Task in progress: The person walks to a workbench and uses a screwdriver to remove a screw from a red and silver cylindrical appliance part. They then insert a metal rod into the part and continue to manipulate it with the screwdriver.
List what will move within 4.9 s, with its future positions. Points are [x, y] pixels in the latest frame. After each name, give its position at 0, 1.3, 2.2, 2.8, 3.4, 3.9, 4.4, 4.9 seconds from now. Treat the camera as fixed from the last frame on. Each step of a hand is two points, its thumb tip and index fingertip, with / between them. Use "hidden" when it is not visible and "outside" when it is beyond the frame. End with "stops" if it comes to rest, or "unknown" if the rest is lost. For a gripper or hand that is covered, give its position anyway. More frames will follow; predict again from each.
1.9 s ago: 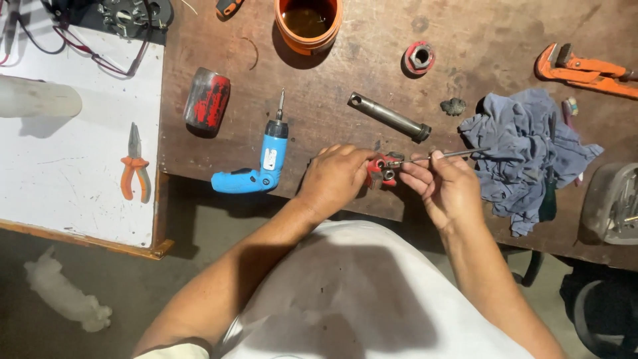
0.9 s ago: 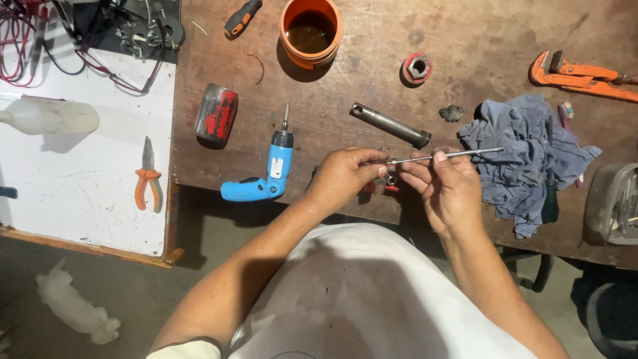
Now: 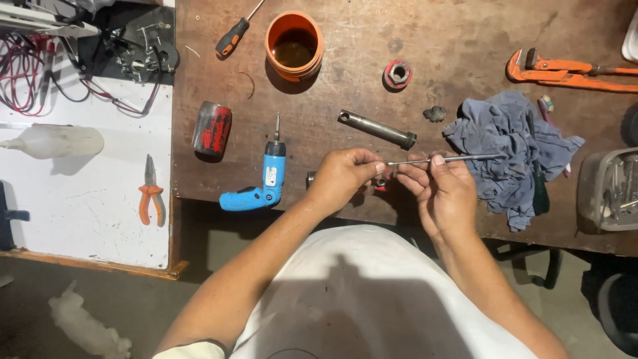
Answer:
thin metal rod: [449, 159] [490, 117] [490, 117] [477, 112] [479, 97] [489, 160] [436, 144] [436, 144]
small dark metal spring: [384, 165] [478, 174] [501, 197] [471, 199] [372, 196] [367, 185] [370, 179] [378, 179]
small metal valve pin: hidden hidden [418, 173] [418, 173] [418, 173] [418, 173] [415, 173] [386, 182]
left hand: [380, 169]/[383, 164] [479, 177]/[473, 171] [505, 204]/[503, 198] [474, 201]/[465, 193] [370, 198]/[368, 194] [361, 183]/[361, 182] [365, 179]/[366, 176] [372, 180]/[373, 174]
right hand: [439, 155]/[437, 155] [488, 180]/[481, 172] [501, 196]/[491, 193] [466, 136]/[470, 143] [464, 131]/[471, 131] [454, 169]/[454, 171] [422, 176]/[432, 166] [386, 189]/[389, 176]

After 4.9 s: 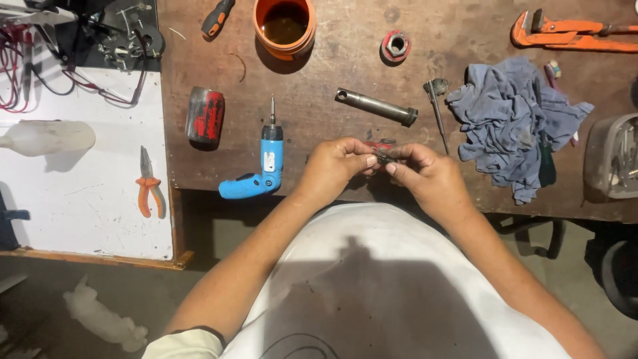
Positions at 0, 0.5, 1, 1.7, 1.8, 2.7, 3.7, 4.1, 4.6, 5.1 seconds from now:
small dark metal spring: [380, 158] [384, 160] [386, 154] [387, 149] [389, 147] [389, 140] [419, 136] [410, 140] [399, 141] [408, 143]
left hand: [374, 159]/[375, 153] [376, 159]/[379, 153] [384, 154]/[385, 144] [391, 150]/[389, 137] [392, 149]/[390, 136] [394, 141]/[389, 132] [328, 120]/[325, 114] [331, 109]/[328, 114] [386, 136]/[385, 128] [408, 146]/[407, 138]
right hand: [389, 167]/[392, 154] [390, 167]/[391, 156] [390, 163]/[383, 150] [389, 158]/[383, 146] [390, 157]/[384, 145] [387, 145]/[383, 133] [422, 139]/[421, 131] [411, 145]/[409, 135] [402, 146]/[399, 135] [406, 148]/[399, 137]

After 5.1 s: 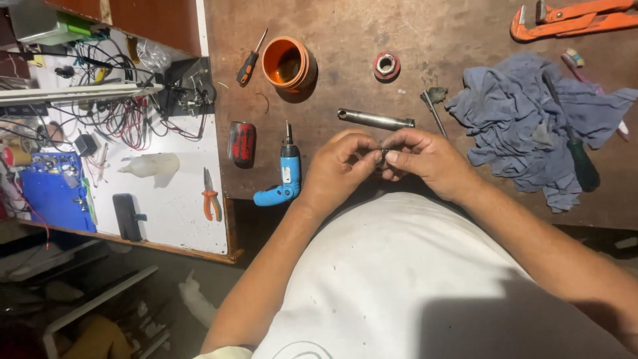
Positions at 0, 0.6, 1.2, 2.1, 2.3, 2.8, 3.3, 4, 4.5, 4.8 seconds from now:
small dark metal spring: [384, 152] [391, 157] [394, 162] [408, 166] [409, 165] [414, 163] [406, 163] [407, 160] [393, 156] [395, 157]
left hand: [378, 155]/[377, 147] [384, 159]/[383, 151] [384, 163]/[382, 157] [393, 173]/[392, 167] [394, 172]/[392, 166] [368, 167]/[368, 166] [361, 165]/[362, 160] [369, 159]/[370, 155] [379, 158]/[383, 151] [381, 159]/[384, 154]
right hand: [386, 156]/[381, 147] [391, 164]/[383, 153] [393, 177]/[391, 159] [408, 173]/[403, 157] [409, 172]/[405, 157] [413, 171]/[410, 158] [402, 172]/[400, 161] [404, 168]/[404, 159] [395, 163]/[396, 155] [393, 163]/[395, 154]

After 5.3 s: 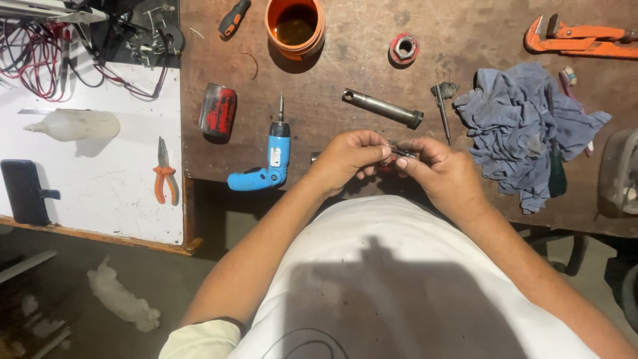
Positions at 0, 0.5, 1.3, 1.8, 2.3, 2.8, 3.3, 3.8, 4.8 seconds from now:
thin metal rod: [444, 116] [445, 126] [469, 123] [492, 170] [507, 163] [518, 163] [522, 166] [522, 171] [500, 188]
small dark metal spring: [402, 152] [386, 148] [381, 147] [396, 158] [408, 161] [417, 162] stops
left hand: [388, 152]/[389, 149] [381, 149]/[380, 147] [375, 149]/[374, 148] [391, 159]/[389, 158] [402, 164]/[401, 160] [410, 161]/[409, 161] [415, 166]/[415, 161] [416, 168]/[417, 161] [410, 155]/[416, 152]
right hand: [400, 161]/[400, 146] [445, 132]/[449, 122] [449, 142]/[461, 142] [451, 165]/[455, 163] [468, 161]/[467, 158] [481, 161]/[483, 157] [484, 165]/[486, 161] [480, 169]/[483, 165] [458, 177]/[464, 170]

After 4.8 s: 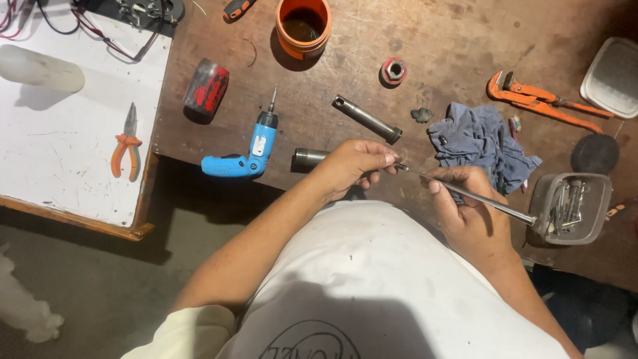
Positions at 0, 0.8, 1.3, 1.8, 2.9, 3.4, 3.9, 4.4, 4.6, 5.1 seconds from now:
thin metal rod: [469, 194] [420, 180] [408, 175] [404, 174] [398, 169] [397, 169] hidden hidden hidden hidden
small dark metal spring: [400, 166] [367, 161] hidden hidden hidden hidden hidden hidden hidden hidden
left hand: [393, 159]/[398, 158] [341, 146]/[346, 147] [331, 142]/[338, 144] [329, 139]/[336, 142] [332, 139]/[338, 142] [345, 142]/[351, 141] [407, 167]/[419, 158] [387, 173]/[398, 151] [381, 182]/[393, 146] [255, 128]/[260, 131]
right hand: [437, 179]/[441, 175] [392, 171]/[402, 168] [376, 163]/[386, 161] [375, 163]/[384, 160] [372, 163]/[378, 161] [371, 164]/[376, 166] [370, 172]/[373, 162] [428, 191]/[434, 181] [442, 203]/[447, 195] [580, 233]/[578, 230]

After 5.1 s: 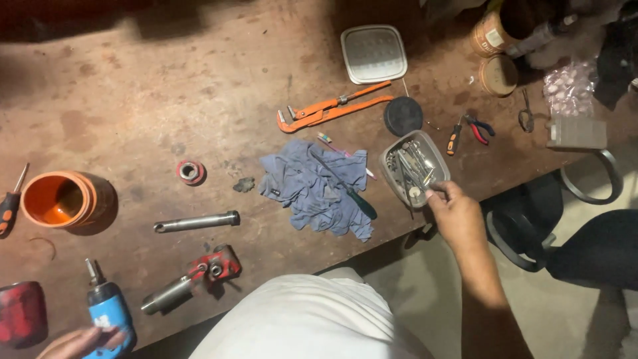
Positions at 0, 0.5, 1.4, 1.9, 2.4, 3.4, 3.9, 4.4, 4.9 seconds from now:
green-handled screwdriver: [347, 187] [347, 187] [347, 187] [347, 187] [347, 187] [348, 168] [434, 126] [428, 127] [428, 127]
blue-gray rag: [317, 188] [317, 188] [317, 188] [317, 188] [317, 188] [317, 188] [313, 183] [220, 167] [264, 83]
orange and black screwdriver: [456, 134] [456, 134] [456, 134] [456, 134] [456, 134] [456, 134] [456, 134] [445, 125] [443, 124]
left hand: [98, 306]/[113, 298] [244, 348]/[249, 329] outside outside outside/[96, 352] [254, 283]/[254, 270] [310, 204]/[318, 190] [176, 198]/[144, 174] [202, 57]/[176, 40]
right hand: [426, 194]/[428, 189] [422, 144]/[419, 138] [315, 174]/[310, 168] [308, 243]/[308, 233] [301, 279]/[317, 257] [363, 187]/[360, 178] [438, 146]/[443, 135] [446, 148]/[448, 139] [446, 147]/[448, 141]

